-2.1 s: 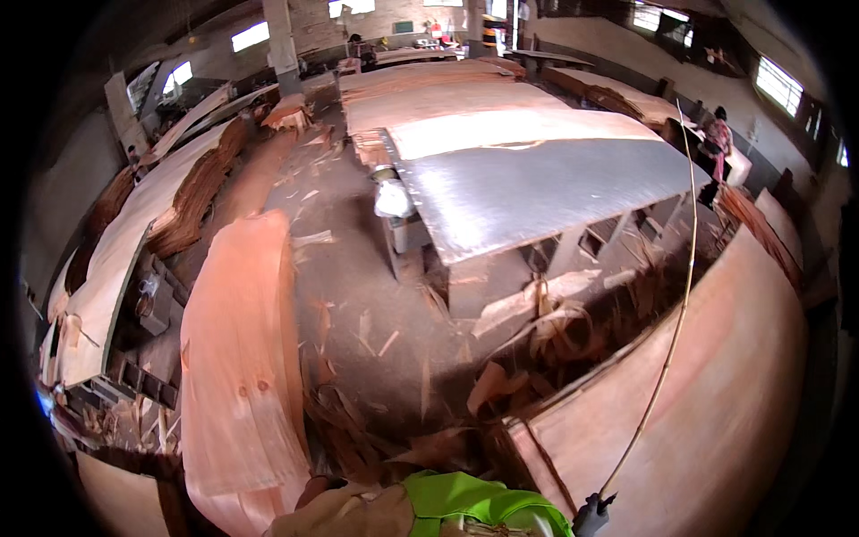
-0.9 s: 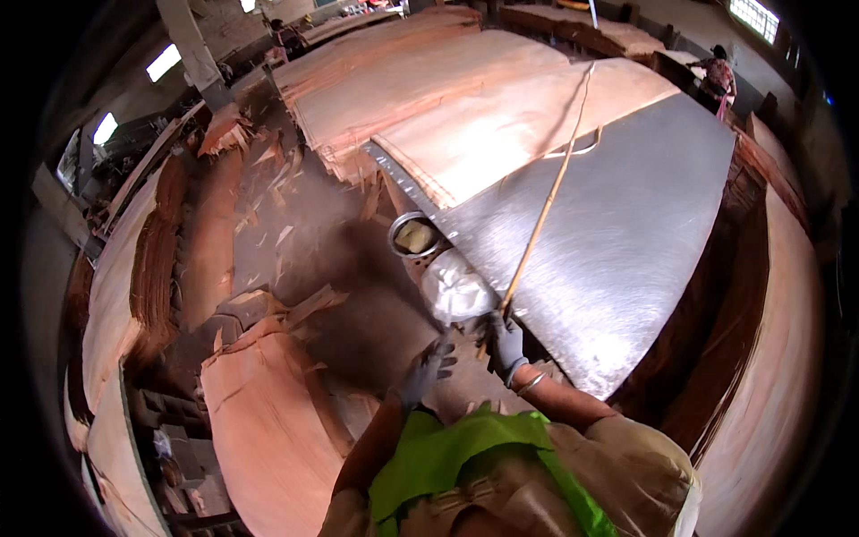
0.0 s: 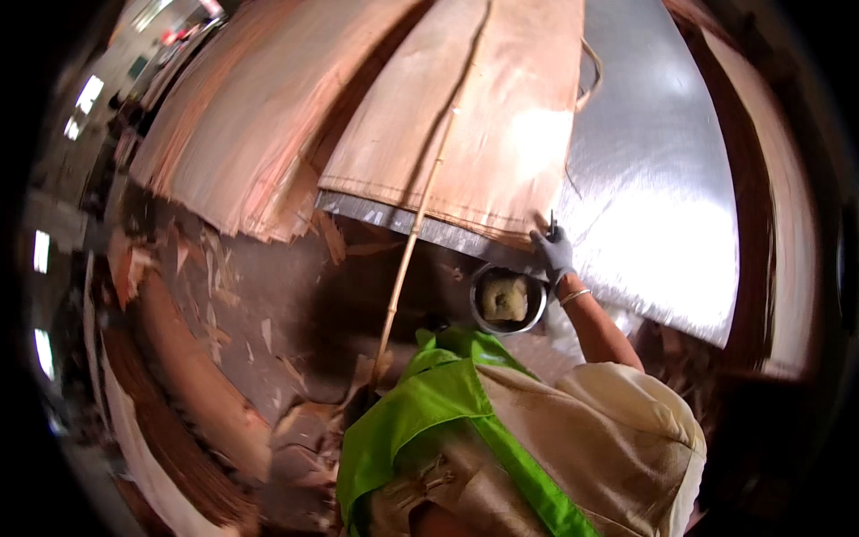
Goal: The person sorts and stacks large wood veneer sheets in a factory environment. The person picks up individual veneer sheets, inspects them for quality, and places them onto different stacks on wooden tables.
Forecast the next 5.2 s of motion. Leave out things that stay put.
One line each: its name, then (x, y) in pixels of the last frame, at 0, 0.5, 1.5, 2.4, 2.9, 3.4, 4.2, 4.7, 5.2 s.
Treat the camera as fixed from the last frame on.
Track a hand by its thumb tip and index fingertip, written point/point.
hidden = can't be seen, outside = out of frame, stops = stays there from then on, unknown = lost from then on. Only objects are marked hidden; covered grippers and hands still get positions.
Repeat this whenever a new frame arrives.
long bamboo stick: (429, 188) (418, 112) hidden hidden hidden hidden hidden (691, 346) (697, 328)
large pale veneer sheet: (470, 107) (476, 95) (417, 56) (353, 52) (356, 23) (422, 84) (579, 116) (641, 131) (654, 118)
small dark knife: (552, 222) (555, 231) (339, 139) (470, 109) (555, 32) (671, 332) (732, 294) hidden hidden
left hand: (374, 397)/(378, 393) (336, 282)/(344, 280) (435, 265)/(439, 261) (369, 178)/(389, 189) (327, 164)/(338, 161) (326, 208)/(334, 221) (519, 234)/(524, 236) (515, 243)/(491, 226) (539, 235)/(536, 232)
right hand: (533, 232)/(542, 231) (542, 233)/(548, 232) (346, 141)/(353, 142) (455, 124)/(464, 129) (533, 59)/(542, 66) (645, 330)/(645, 340) (723, 307)/(721, 316) (678, 385)/(679, 391) (685, 357)/(684, 362)

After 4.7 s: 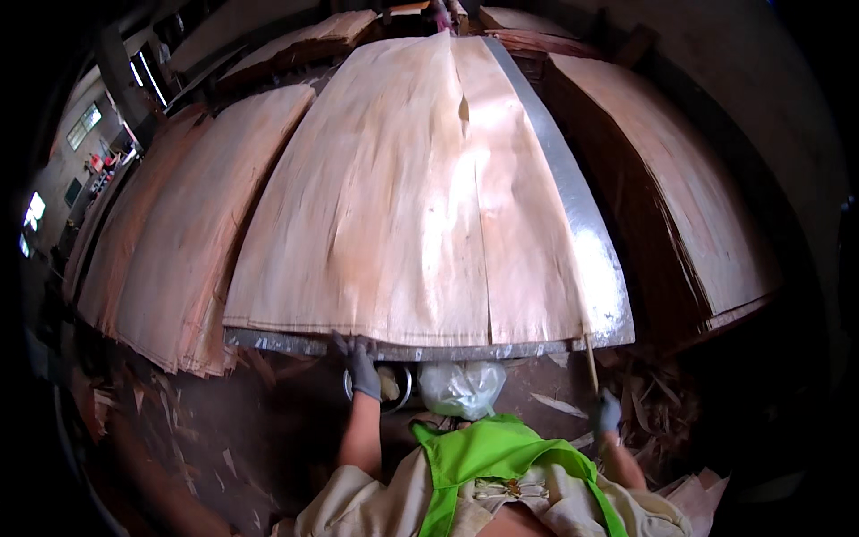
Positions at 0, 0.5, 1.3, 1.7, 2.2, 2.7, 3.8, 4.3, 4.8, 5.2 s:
long bamboo stick: (589, 356) (591, 336) (619, 187) (497, 190) (417, 203) (423, 200) (423, 374) hidden hidden hidden
large pale veneer sheet: (429, 201) (451, 179) (495, 188) (442, 196) (381, 222) (433, 197) (482, 201) (520, 219) (607, 245) (671, 244)
small dark knife: hidden hidden hidden (556, 336) (471, 354) hidden hidden (490, 297) (650, 311) (739, 312)
left hand: (362, 340)/(342, 332) (388, 325)/(387, 322) (425, 344)/(426, 342) (334, 354)/(322, 355) (302, 334)/(291, 334) (312, 250)/(314, 245) (426, 387)/(440, 385) (489, 406)/(502, 395) (513, 411)/(511, 414) (586, 382)/(587, 386)
right hand: (593, 396)/(598, 400) (590, 368)/(593, 371) (658, 352)/(658, 353) (540, 346)/(541, 353) (458, 358)/(460, 367) (438, 382)/(438, 388) (446, 375)/(445, 373) (486, 307)/(491, 315) (646, 314)/(632, 326) (737, 310)/(725, 316)

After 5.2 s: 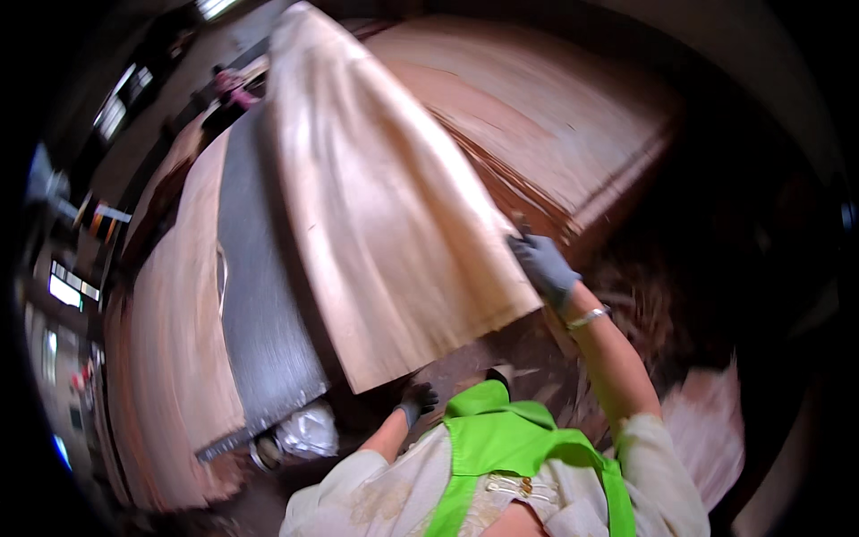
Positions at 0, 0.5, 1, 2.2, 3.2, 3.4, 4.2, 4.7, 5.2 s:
large pale veneer sheet: (389, 215) (479, 109) (526, 78) (556, 78) (564, 79) (564, 81) (553, 83) (561, 109) (558, 119)
small dark knife: (521, 231) (640, 110) (667, 83) (653, 80) (667, 88) (670, 98) (652, 88) (671, 109) (669, 118)
left hand: (427, 383)/(428, 388) (441, 294)/(445, 287) (465, 231)/(462, 223) (573, 147)/(558, 158) (583, 193)/(575, 209) (591, 209)/(584, 225) (576, 197)/(572, 212) (572, 206)/(562, 218) (564, 207)/(553, 216)
right hand: (505, 236)/(501, 251) (633, 114)/(626, 125) (663, 85)/(657, 92) (655, 81)/(656, 85) (668, 88)/(669, 90) (669, 96)/(668, 99) (655, 90)/(656, 94) (669, 108)/(667, 106) (675, 125)/(671, 122)

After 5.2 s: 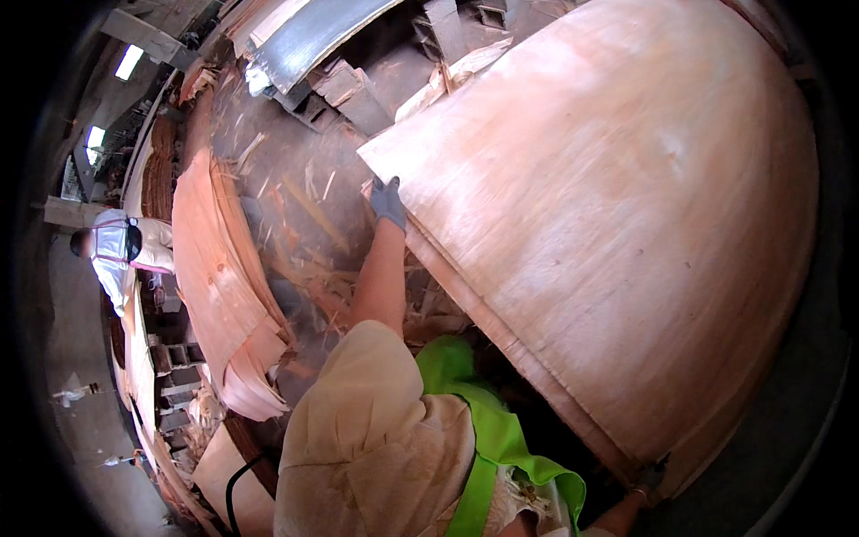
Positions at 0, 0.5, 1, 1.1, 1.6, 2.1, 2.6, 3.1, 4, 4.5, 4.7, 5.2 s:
long bamboo stick: hidden hidden hidden hidden hidden hidden (645, 503) (844, 279) (681, 202) (465, 2) outside outside
large pale veneer sheet: (624, 208) (610, 240) (616, 253) (617, 261) (638, 264) (678, 232) (678, 223) (573, 36) stops
small dark knife: (663, 462) (656, 482) (654, 458) (653, 465) (648, 470) hidden hidden hidden (600, 343) (453, 115) (410, 82) (335, 54)
left hand: (398, 180)/(387, 168) (397, 183)/(390, 181) (377, 176)/(380, 184) (378, 177)/(378, 185) (390, 187)/(377, 186) (518, 320)/(528, 292) (519, 313)/(524, 289) (528, 318)/(531, 296) (318, 310)/(324, 306) (239, 230)/(252, 221) (226, 193)/(238, 181) (213, 160)/(223, 149)
right hand: (647, 469)/(657, 465) (651, 463)/(660, 461) (645, 463)/(654, 466) (645, 465)/(653, 468) (650, 466)/(654, 467) (600, 502)/(605, 503) (604, 507)/(604, 506) (612, 485)/(608, 484) (581, 329)/(578, 342) (441, 120)/(441, 129) (398, 87)/(399, 92) (331, 61)/(333, 63)

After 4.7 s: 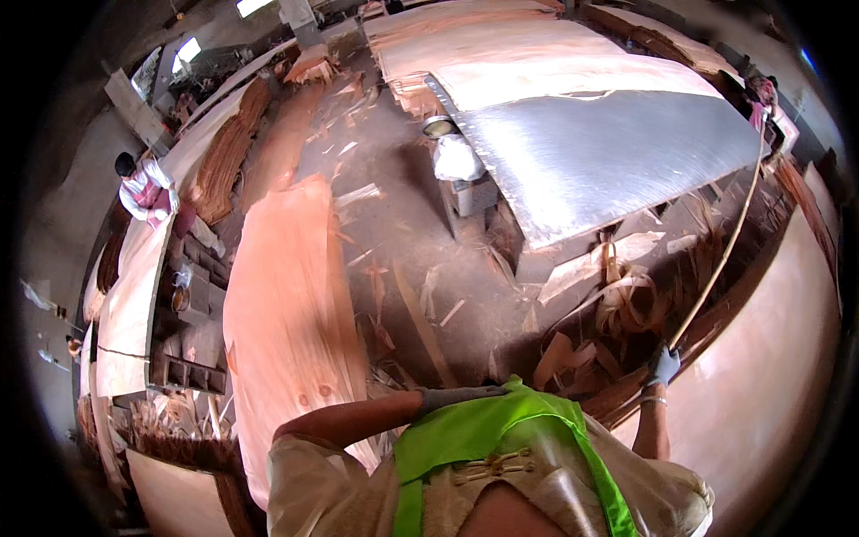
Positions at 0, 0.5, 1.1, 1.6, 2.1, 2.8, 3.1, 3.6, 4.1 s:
long bamboo stick: (741, 222) (618, 122) (539, 79) (457, 61) (451, 57) (474, 57) (477, 54) (489, 39) (509, 42)
large pale veneer sheet: (570, 78) (570, 78) (570, 78) (570, 78) (504, 71) (505, 76) (500, 71) (513, 69) (488, 32)
small dark knife: (676, 349) (611, 240) (523, 165) (434, 109) (491, 121) (482, 114) (483, 103) (477, 110) (484, 38)
left hand: (491, 413)/(512, 402) (421, 289)/(441, 280) (365, 182)/(380, 184) (401, 99)/(411, 103) (382, 96)/(387, 99) (389, 86)/(390, 89) (398, 78)/(398, 81) (425, 64)/(422, 67) (452, 78)/(449, 80)
right hand: (662, 342)/(660, 347) (601, 242)/(601, 247) (510, 166)/(510, 169) (432, 107)/(434, 109) (483, 124)/(479, 129) (473, 112)/(478, 119) (477, 98)/(481, 106) (471, 108)/(479, 111) (479, 40)/(482, 42)

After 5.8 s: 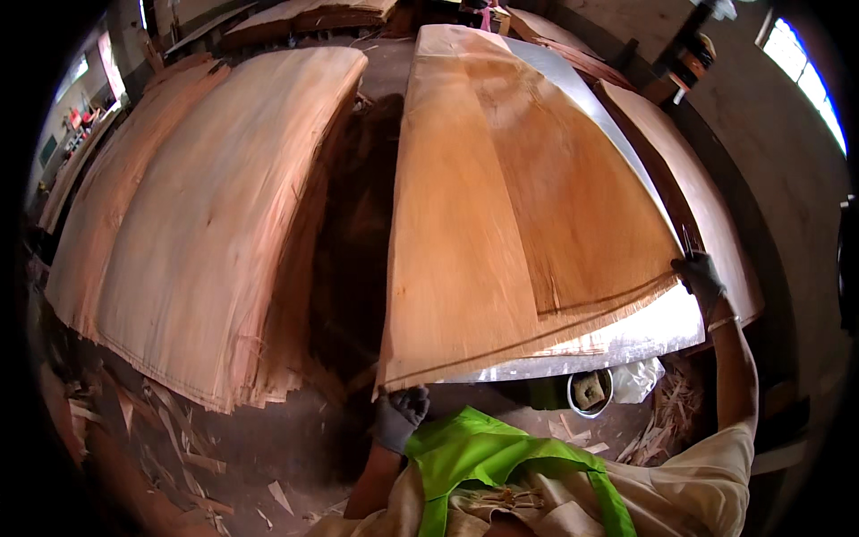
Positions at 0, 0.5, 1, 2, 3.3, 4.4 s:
long bamboo stick: hidden hidden hidden (659, 347) (665, 251) hidden
large pale veneer sheet: (510, 222) (616, 251) (576, 215) (643, 216) (621, 240) (723, 299)
small dark knife: (687, 244) (683, 350) (682, 289) hidden (654, 359) (654, 529)
left hand: (381, 386)/(406, 383) (403, 419)/(409, 396) (437, 319)/(443, 308) (520, 322)/(516, 325) (515, 313)/(513, 314) (690, 352)/(689, 357)
right hand: (674, 262)/(685, 270) (677, 355)/(682, 359) (673, 293)/(675, 299) (659, 376)/(659, 377) (649, 365)/(643, 367) (651, 532)/(652, 535)

